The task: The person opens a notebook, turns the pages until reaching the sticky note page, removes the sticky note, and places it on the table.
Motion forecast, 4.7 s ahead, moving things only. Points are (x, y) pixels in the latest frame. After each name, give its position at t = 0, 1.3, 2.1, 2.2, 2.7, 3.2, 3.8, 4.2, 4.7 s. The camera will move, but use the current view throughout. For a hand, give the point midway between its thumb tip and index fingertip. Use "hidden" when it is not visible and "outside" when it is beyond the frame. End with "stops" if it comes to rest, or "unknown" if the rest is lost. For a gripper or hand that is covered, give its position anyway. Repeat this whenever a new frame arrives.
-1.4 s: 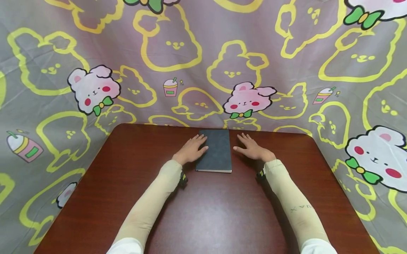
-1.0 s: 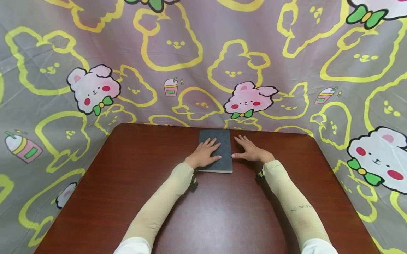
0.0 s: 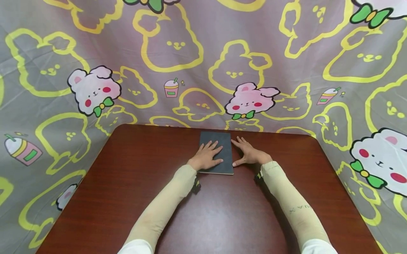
dark-covered notebook with white pages: (216, 152) (216, 151) (217, 152) (217, 152) (214, 151) (207, 150) (199, 151) stops
left hand: (223, 153) (223, 149) (223, 134) (222, 134) (211, 129) (187, 129) (171, 144) (186, 148) (195, 149)
right hand: (232, 152) (231, 145) (222, 136) (221, 135) (219, 142) (224, 152) stops

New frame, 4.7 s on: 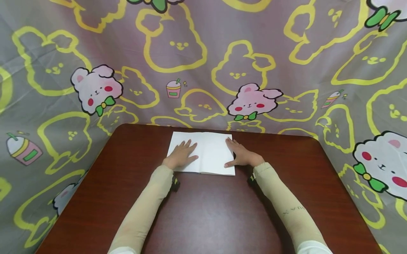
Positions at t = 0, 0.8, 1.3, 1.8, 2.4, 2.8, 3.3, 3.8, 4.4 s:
left hand: (197, 150) (197, 151) (197, 150) (203, 155) (213, 165) (213, 166) (212, 168) (207, 172) (202, 169)

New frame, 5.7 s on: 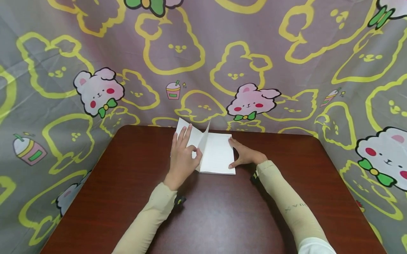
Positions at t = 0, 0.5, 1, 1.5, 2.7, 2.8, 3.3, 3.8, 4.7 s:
left hand: (196, 150) (181, 152) (168, 161) (165, 168) (187, 154) (190, 152) (198, 146) (198, 149) unknown

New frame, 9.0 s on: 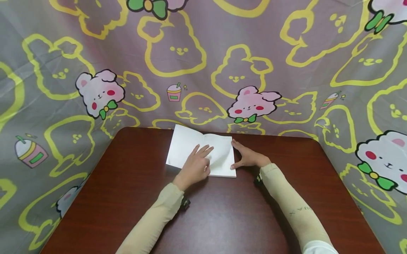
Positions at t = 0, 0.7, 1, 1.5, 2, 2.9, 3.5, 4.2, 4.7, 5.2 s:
left hand: (206, 168) (202, 161) (200, 155) (197, 152) (186, 154) (167, 167) (164, 173) (183, 149) (193, 149) (198, 149)

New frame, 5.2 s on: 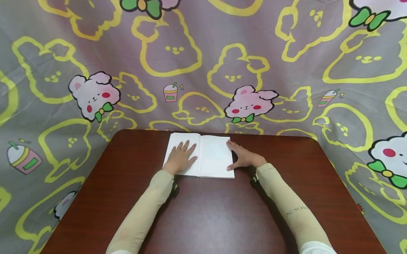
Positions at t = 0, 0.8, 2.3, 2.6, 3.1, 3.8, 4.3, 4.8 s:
left hand: (195, 150) (194, 152) (201, 157) (205, 163) (210, 169) (210, 172) (207, 176) (206, 175)

